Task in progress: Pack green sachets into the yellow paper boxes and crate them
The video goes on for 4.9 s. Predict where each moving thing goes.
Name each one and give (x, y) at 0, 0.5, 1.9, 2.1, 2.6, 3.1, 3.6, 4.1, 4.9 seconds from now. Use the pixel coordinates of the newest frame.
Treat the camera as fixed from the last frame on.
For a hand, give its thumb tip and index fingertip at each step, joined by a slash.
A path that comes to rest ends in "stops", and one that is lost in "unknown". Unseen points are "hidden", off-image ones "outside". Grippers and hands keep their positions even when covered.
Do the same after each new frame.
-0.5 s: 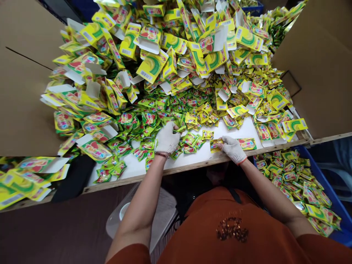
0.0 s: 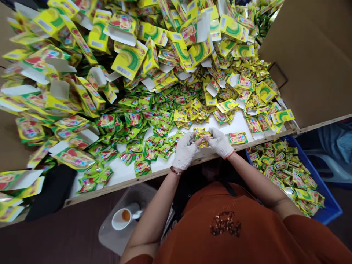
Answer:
yellow paper box: (238, 138) (239, 139) (211, 139) (211, 140) (209, 137) (207, 143) (203, 145) (201, 147) hidden
bunch of small sachets: (202, 137) (246, 129) (221, 137) (218, 138) hidden hidden hidden hidden hidden
left hand: (201, 139)/(199, 134) (232, 138)/(231, 132) (209, 143)/(208, 135) (210, 144)/(209, 135) (209, 142)/(206, 132) (205, 139)/(204, 130) (203, 136)/(201, 132) (200, 136)/(200, 137) (199, 143)/(197, 141)
right hand: (203, 137)/(206, 136) (242, 131)/(245, 126) (219, 136)/(219, 136) (218, 137)/(218, 137) (215, 137)/(213, 138) (214, 138)/(212, 137) (208, 134)/(209, 132) (206, 136)/(206, 137) (257, 138)/(264, 143)

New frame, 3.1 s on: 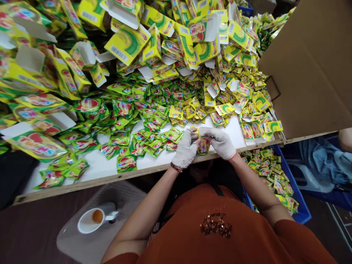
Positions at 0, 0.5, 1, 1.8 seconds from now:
left hand: (200, 140)/(199, 130) (198, 137)/(197, 133) (196, 136)/(196, 137) (193, 143)/(192, 141)
right hand: (209, 140)/(208, 139) (204, 135)/(205, 133) (202, 136)/(201, 137) (251, 144)/(257, 150)

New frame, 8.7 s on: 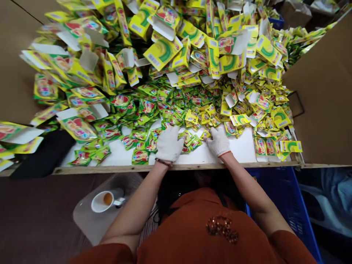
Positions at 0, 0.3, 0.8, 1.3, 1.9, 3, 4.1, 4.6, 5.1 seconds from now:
yellow paper box: (230, 129) (230, 129) (230, 129) (230, 129) (228, 132) (214, 150) (212, 153) stops
bunch of small sachets: (205, 135) (207, 138) (208, 148) (221, 150) (238, 144) (222, 151) hidden hidden hidden
left hand: (183, 136)/(179, 132) (184, 135)/(184, 129) (190, 136)/(190, 137) (218, 141)/(214, 146) (228, 140)/(224, 147) (213, 152)/(213, 145) (211, 151)/(210, 143) (209, 144)/(208, 144) (209, 148)/(209, 148)
right hand: (205, 138)/(208, 134) (209, 139)/(208, 139) (210, 147)/(213, 148) (221, 147)/(220, 147) (238, 143)/(236, 139) (222, 149)/(221, 149) (218, 149)/(219, 144) (216, 143)/(214, 143) (217, 148)/(215, 150)

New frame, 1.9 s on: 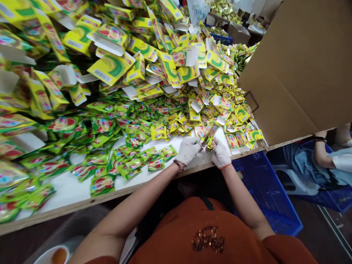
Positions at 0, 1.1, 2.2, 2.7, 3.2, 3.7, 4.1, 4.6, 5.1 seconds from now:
yellow paper box: (201, 134) (191, 155) (188, 158) (187, 159) (187, 160) (237, 171) hidden hidden hidden
bunch of small sachets: (210, 142) (197, 153) hidden hidden hidden hidden hidden hidden hidden
bunch of small sachets: hidden hidden hidden hidden hidden hidden hidden (210, 146) (198, 154)
left hand: (201, 141)/(199, 149) (190, 157)/(189, 150) (186, 156)/(185, 148) (183, 150)/(182, 150) (183, 154)/(184, 153) (156, 152)/(158, 148) (173, 153)/(170, 146) (187, 149)/(189, 146) (196, 151)/(195, 151)
right hand: (210, 142)/(209, 139) (198, 151)/(197, 151) (193, 153)/(194, 147) (189, 147)/(189, 148) (190, 152)/(190, 154) (230, 145)/(240, 153) (215, 130)/(217, 134) (212, 138)/(215, 139) (197, 155)/(200, 154)

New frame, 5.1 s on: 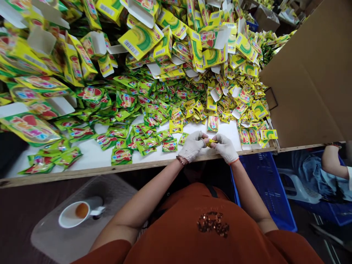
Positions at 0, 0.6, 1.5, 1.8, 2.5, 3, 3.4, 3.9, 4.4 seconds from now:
yellow paper box: (213, 123) (213, 123) (213, 123) (214, 123) (206, 137) (208, 143) (205, 136) (197, 145) (195, 147)
bunch of small sachets: (211, 143) (207, 145) (201, 141) (214, 140) (223, 134) (217, 138) hidden hidden hidden
left hand: (210, 140)/(209, 139) (202, 141)/(204, 138) (200, 139)/(199, 137) (211, 132)/(209, 130) (202, 145)/(204, 133) (207, 146)/(208, 138) (207, 142)/(206, 131) (198, 142)/(196, 133) (194, 137)/(193, 136)
right hand: (210, 144)/(213, 143) (207, 143)/(208, 144) (203, 141)/(203, 139) (215, 141)/(215, 138) (225, 133)/(225, 132) (217, 139)/(217, 140) (212, 140)/(208, 138) (202, 140)/(204, 135) (199, 137)/(198, 136)

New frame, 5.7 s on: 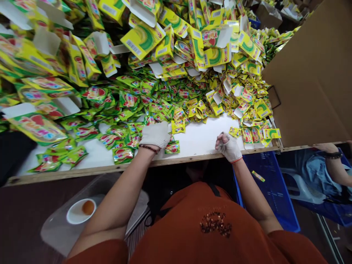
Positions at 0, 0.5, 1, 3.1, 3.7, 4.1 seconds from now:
yellow paper box: (215, 103) (215, 103) (215, 103) (201, 130) (201, 143) (201, 143)
bunch of small sachets: (178, 127) (179, 133) (201, 142) (215, 144) (213, 141) (211, 141)
left hand: (170, 134)/(166, 131) (169, 146)/(167, 141) (182, 138)/(179, 129) (210, 135)/(206, 126) (199, 146)/(201, 135) (199, 148)/(201, 135)
right hand: (222, 134)/(218, 139) (183, 137)/(180, 137) (202, 143)/(202, 137) (215, 142)/(211, 139) (210, 137)/(212, 140) (210, 142)/(212, 144)

